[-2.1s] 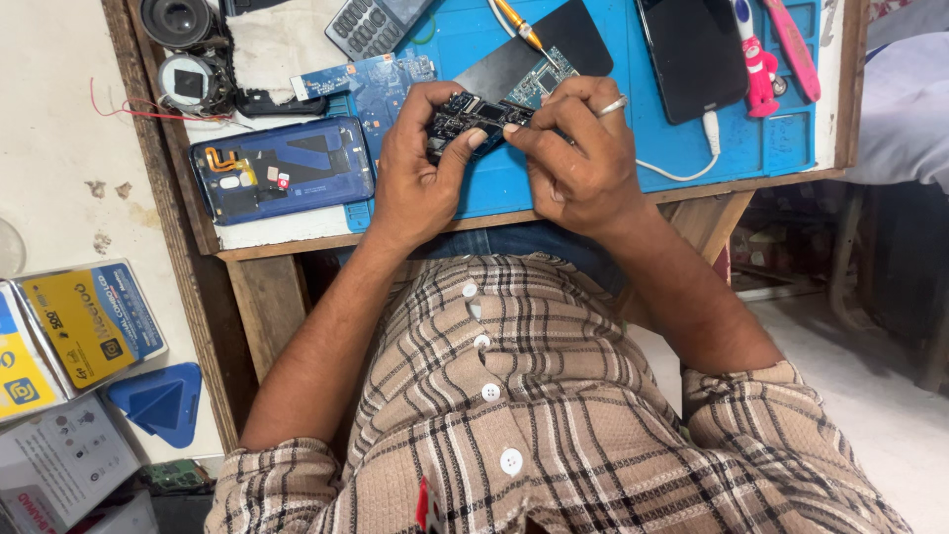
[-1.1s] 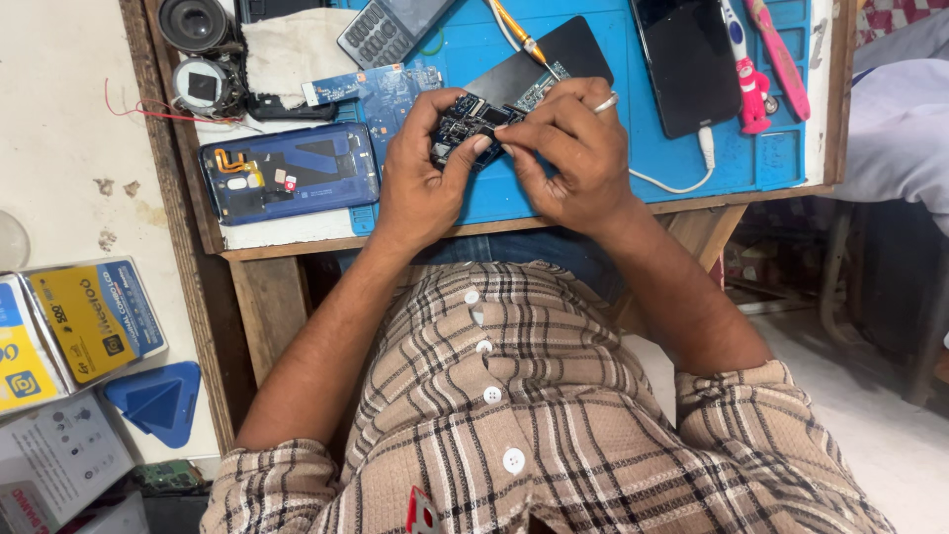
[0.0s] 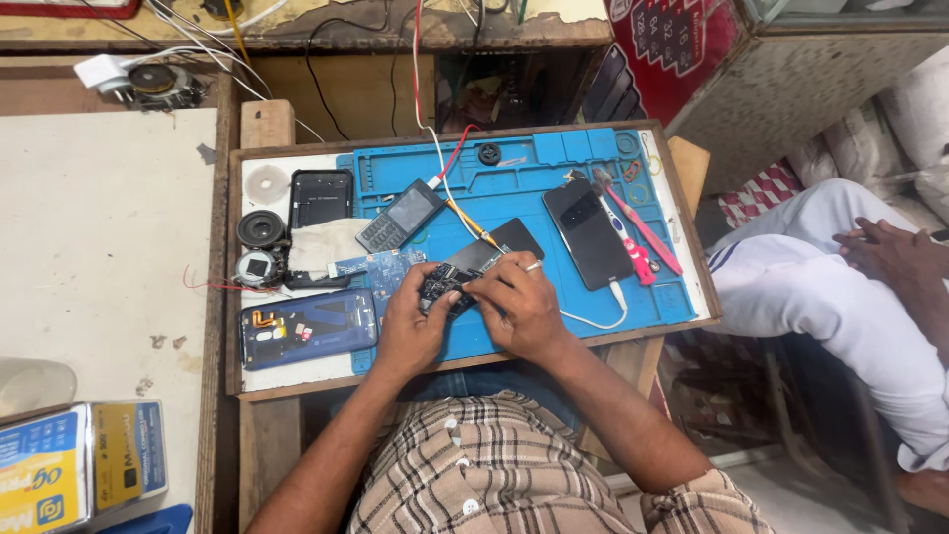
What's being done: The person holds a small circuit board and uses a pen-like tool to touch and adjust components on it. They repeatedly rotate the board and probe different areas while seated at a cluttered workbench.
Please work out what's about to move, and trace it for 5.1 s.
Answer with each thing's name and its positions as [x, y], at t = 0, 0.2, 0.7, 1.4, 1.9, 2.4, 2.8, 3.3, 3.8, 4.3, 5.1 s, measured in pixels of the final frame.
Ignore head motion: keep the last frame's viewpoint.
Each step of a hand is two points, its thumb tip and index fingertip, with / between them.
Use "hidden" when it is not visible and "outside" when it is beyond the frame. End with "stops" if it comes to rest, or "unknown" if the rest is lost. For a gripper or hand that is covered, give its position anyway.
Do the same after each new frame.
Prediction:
right hand: [480, 296]/[469, 285] [482, 296]/[472, 287] [487, 298]/[478, 290] [481, 298]/[479, 291] [474, 299]/[472, 293] [473, 299]/[471, 293] [485, 298]/[476, 294] [489, 299]/[477, 294] [492, 302]/[481, 296] [491, 302]/[481, 297] [487, 298]/[490, 292]

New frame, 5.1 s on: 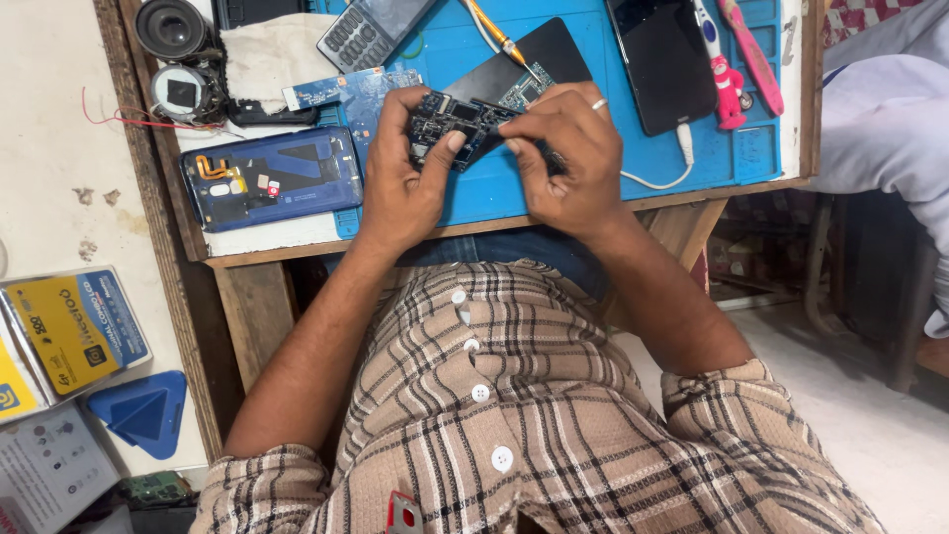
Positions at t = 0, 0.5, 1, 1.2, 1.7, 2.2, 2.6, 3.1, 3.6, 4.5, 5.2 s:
left hand: [458, 135]/[436, 102] [451, 129]/[432, 92] [458, 133]/[432, 88] [466, 142]/[442, 100] [472, 146]/[456, 100] [472, 147]/[459, 105] stops
right hand: [505, 139]/[510, 129] [512, 129]/[518, 111] [509, 129]/[514, 114] [498, 140]/[496, 128] [498, 144]/[491, 137] [494, 140]/[489, 134] [514, 149]/[495, 141] [506, 144]/[491, 135] [505, 149]/[492, 134] [513, 152]/[505, 138] [510, 144]/[500, 135]

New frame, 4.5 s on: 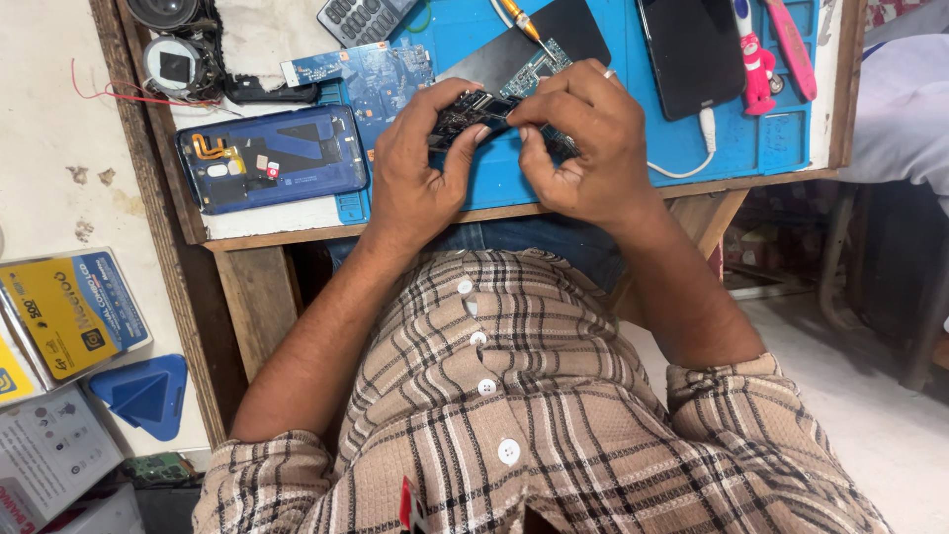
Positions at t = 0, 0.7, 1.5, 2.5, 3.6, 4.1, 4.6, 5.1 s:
right hand: [529, 133]/[521, 117] [526, 123]/[515, 114] [509, 111]/[502, 97] [504, 107]/[504, 102] [506, 118]/[510, 112] [511, 117]/[512, 110] [506, 118]/[509, 111] [505, 109]/[508, 102]

